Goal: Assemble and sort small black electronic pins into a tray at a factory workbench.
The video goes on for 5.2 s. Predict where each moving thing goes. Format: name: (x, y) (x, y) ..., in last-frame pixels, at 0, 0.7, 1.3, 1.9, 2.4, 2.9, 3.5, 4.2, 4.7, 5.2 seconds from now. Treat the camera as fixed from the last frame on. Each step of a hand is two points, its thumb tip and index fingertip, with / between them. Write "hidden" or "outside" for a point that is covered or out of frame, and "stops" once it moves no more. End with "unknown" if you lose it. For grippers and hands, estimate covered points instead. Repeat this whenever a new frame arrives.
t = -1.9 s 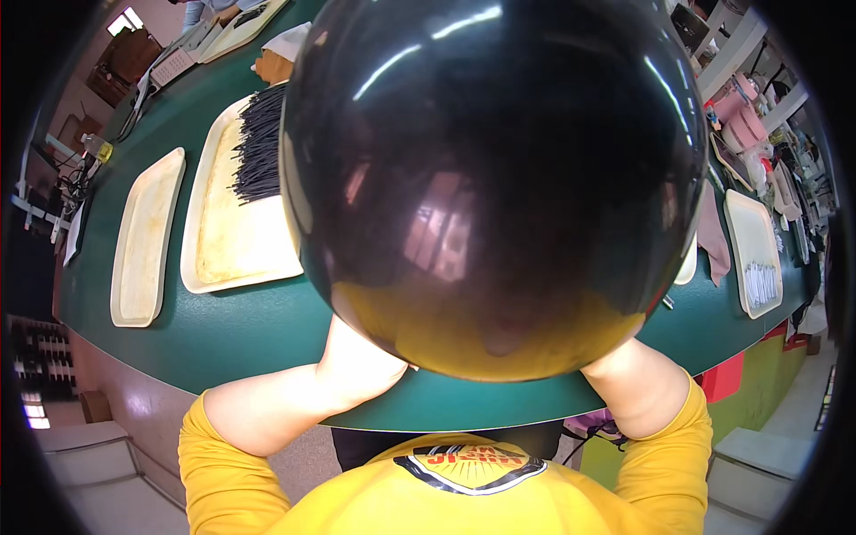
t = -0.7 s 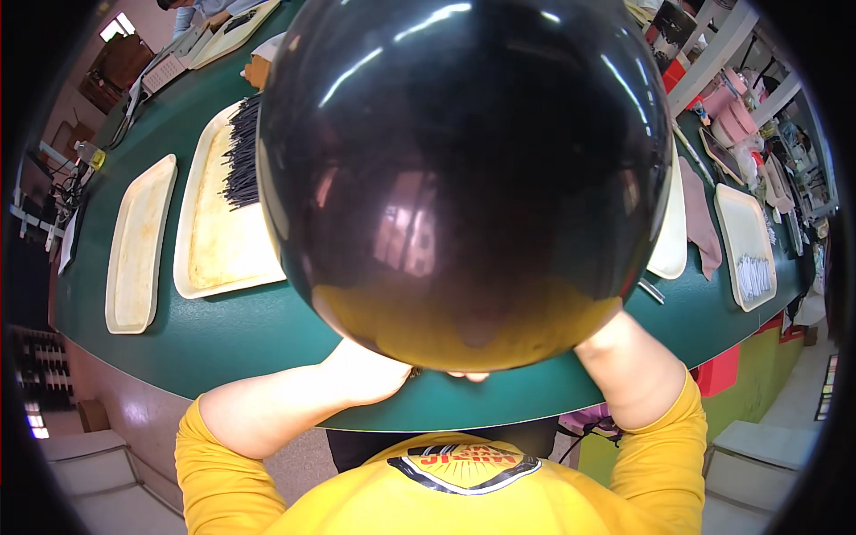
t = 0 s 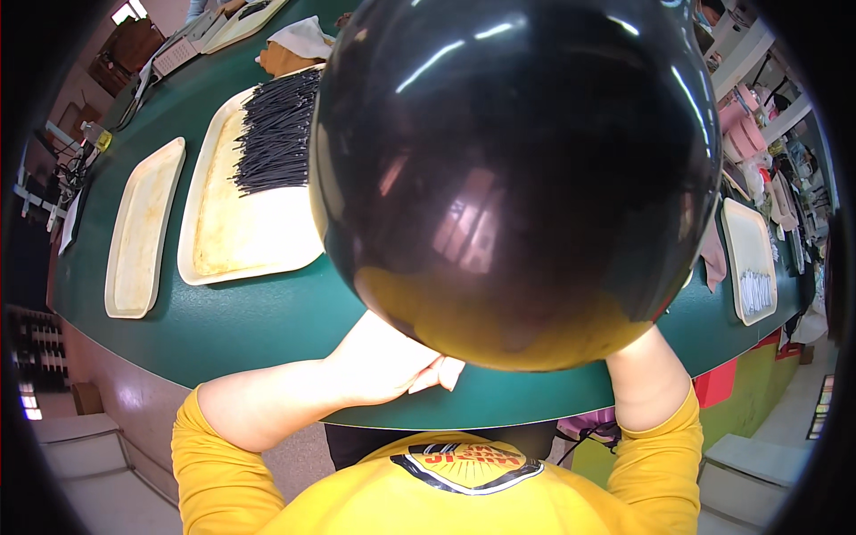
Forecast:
left hand: (461, 340)/(451, 368) (451, 334)/(462, 296) (445, 325)/(453, 291) (455, 316)/(467, 291) (455, 315)/(464, 291) (453, 319)/(461, 296) (447, 318)/(455, 298) (464, 338)/(470, 329) (459, 327)/(470, 328) (487, 342)/(462, 386)
right hand: (543, 238)/(534, 191) (532, 287)/(530, 271) (537, 282)/(526, 258) (525, 290)/(518, 263) (533, 290)/(529, 251) (523, 295)/(510, 264) (530, 273)/(519, 240) (524, 288)/(499, 273) (511, 288)/(491, 281) (498, 284)/(483, 277)

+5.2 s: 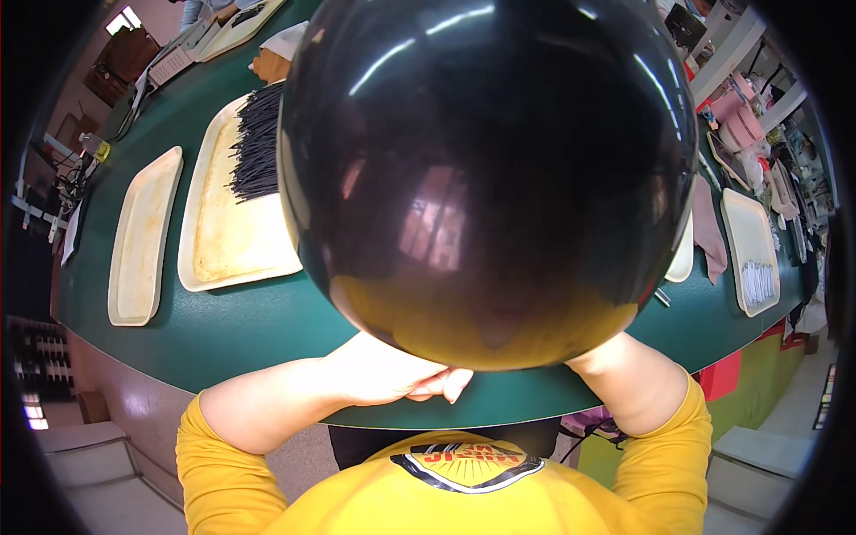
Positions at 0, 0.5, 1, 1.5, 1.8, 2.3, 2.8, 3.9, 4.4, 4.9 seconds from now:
left hand: (473, 342)/(450, 388) (451, 328)/(455, 330) (449, 342)/(448, 359) (449, 326)/(452, 359) (454, 338)/(453, 363) (458, 343)/(457, 341) (457, 333)/(477, 364) (447, 329)/(446, 297) (437, 316)/(442, 288) (441, 312)/(441, 287)
right hand: (481, 283)/(465, 276) (510, 263)/(492, 245) (529, 257)/(502, 254) (482, 311)/(453, 290) (491, 305)/(470, 289) (522, 273)/(503, 246) (529, 283)/(533, 298) (519, 280)/(499, 259) (519, 284)/(506, 254) (521, 279)/(520, 272)

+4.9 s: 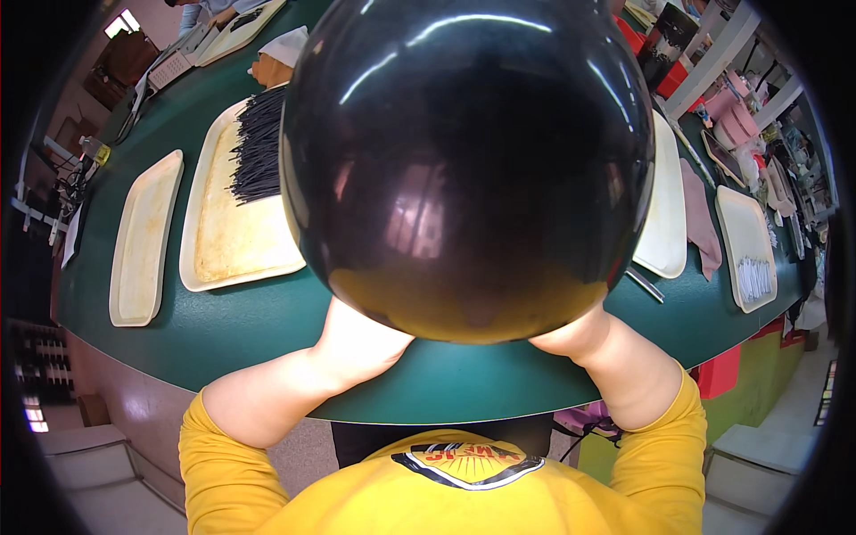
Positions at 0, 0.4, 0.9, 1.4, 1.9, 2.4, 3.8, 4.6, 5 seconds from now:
left hand: (439, 308)/(439, 284) (439, 298)/(440, 319) (435, 329)/(441, 322) (431, 335)/(429, 339) (430, 341)/(438, 331) (433, 341)/(439, 339) (426, 302)/(433, 346) (427, 354)/(439, 328) (430, 350)/(439, 322)
right hand: (514, 274)/(513, 267) (511, 251)/(506, 261) (477, 311)/(472, 293) (501, 286)/(502, 267) (512, 260)/(502, 262) (507, 264)/(502, 259) (501, 283)/(511, 270) (503, 278)/(514, 264) (504, 281)/(517, 273)

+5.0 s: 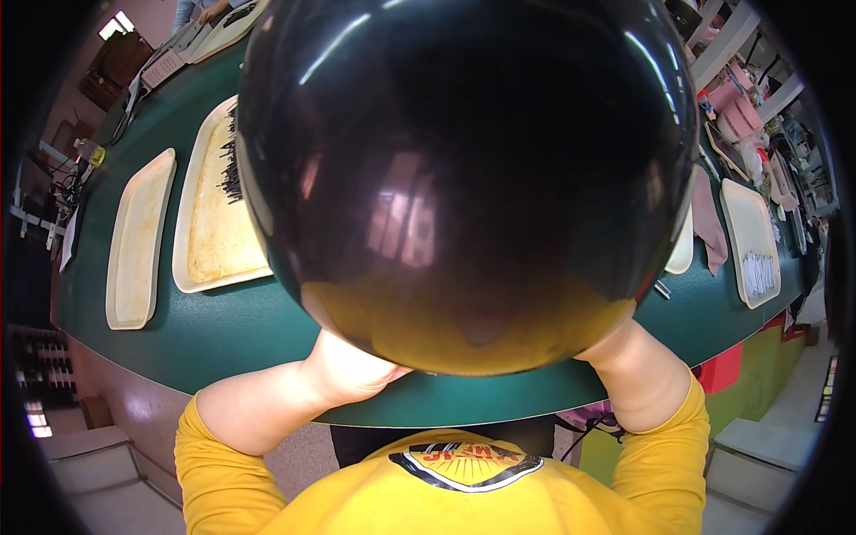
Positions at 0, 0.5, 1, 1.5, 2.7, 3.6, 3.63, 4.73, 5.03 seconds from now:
large black balloon: (467, 146) (467, 145) (469, 145) (469, 144) (473, 145) (523, 148) stops
left hand: (432, 350)/(441, 321) (437, 351)/(442, 320) (437, 349)/(443, 318) (441, 353)/(446, 340) (435, 306)/(449, 321) (483, 333)/(485, 337) (483, 332)/(484, 336) (484, 329)/(487, 328) (479, 327)/(485, 331)
right hand: (511, 279)/(525, 271) (513, 276)/(528, 275) (505, 280)/(526, 272) (473, 292)/(465, 262) (509, 280)/(506, 270) (511, 269)/(501, 272) (519, 267)/(510, 272) (541, 275)/(530, 259) (543, 274)/(525, 251)

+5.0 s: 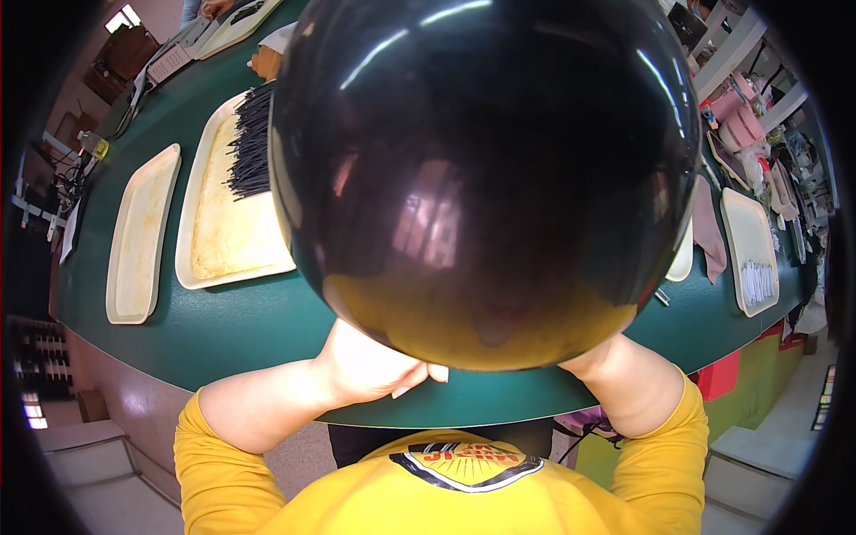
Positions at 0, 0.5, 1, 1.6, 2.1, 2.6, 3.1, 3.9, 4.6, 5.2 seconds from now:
large black balloon: (486, 154) (481, 154) (488, 155) (488, 158) (485, 155) (481, 154) (475, 152) stops
left hand: (442, 338)/(448, 343) (439, 333)/(442, 355) (459, 328)/(466, 364) (438, 327)/(439, 325) (442, 326)/(439, 346) (436, 330)/(440, 339) (434, 337)/(432, 326) (431, 339)/(431, 319) (432, 332)/(433, 306) (421, 320)/(428, 300)
right hand: (510, 286)/(490, 262) (505, 266)/(496, 271) (523, 250)/(501, 265) (502, 289)/(501, 288) (493, 276)/(494, 265) (489, 286)/(475, 266) (497, 287)/(495, 290) (499, 291)/(482, 284) (490, 285)/(473, 268) (481, 274)/(468, 260)

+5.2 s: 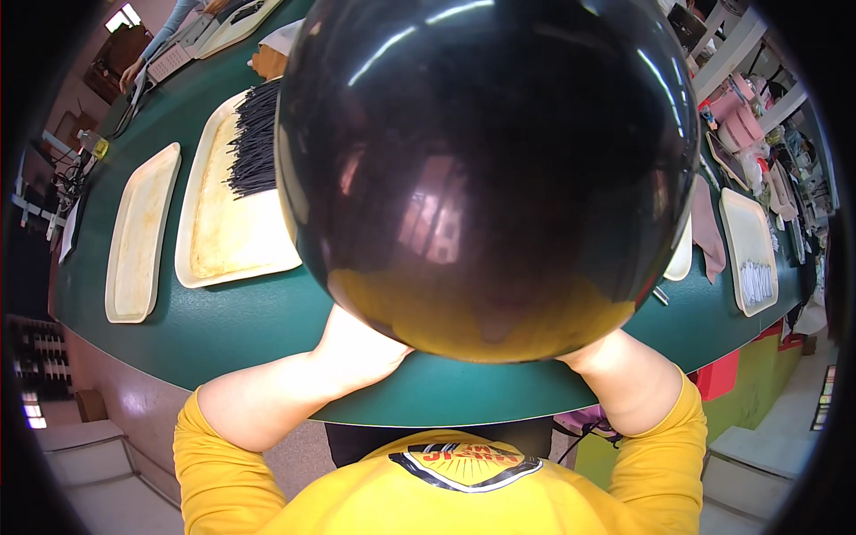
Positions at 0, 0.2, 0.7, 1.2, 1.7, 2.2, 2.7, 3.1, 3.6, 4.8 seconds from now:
large black balloon: (487, 150) (483, 148) (475, 145) (479, 148) (478, 146) (475, 149) (475, 150) (469, 151) (476, 150) (462, 151)
left hand: (438, 316)/(444, 297) (439, 314)/(445, 298) (450, 308)/(466, 279) (420, 318)/(429, 303) (434, 323)/(440, 304) (417, 335)/(430, 317) (438, 309)/(455, 304) (433, 309)/(452, 306) (435, 325)/(437, 329) (427, 324)/(431, 329)
right hand: (499, 271)/(488, 257) (498, 272)/(483, 253) (494, 274)/(485, 258) (497, 273)/(498, 259) (486, 281)/(492, 260) (487, 284)/(486, 280) (495, 264)/(487, 264) (508, 267)/(492, 281) (489, 278)/(478, 284) (492, 258)/(477, 248)

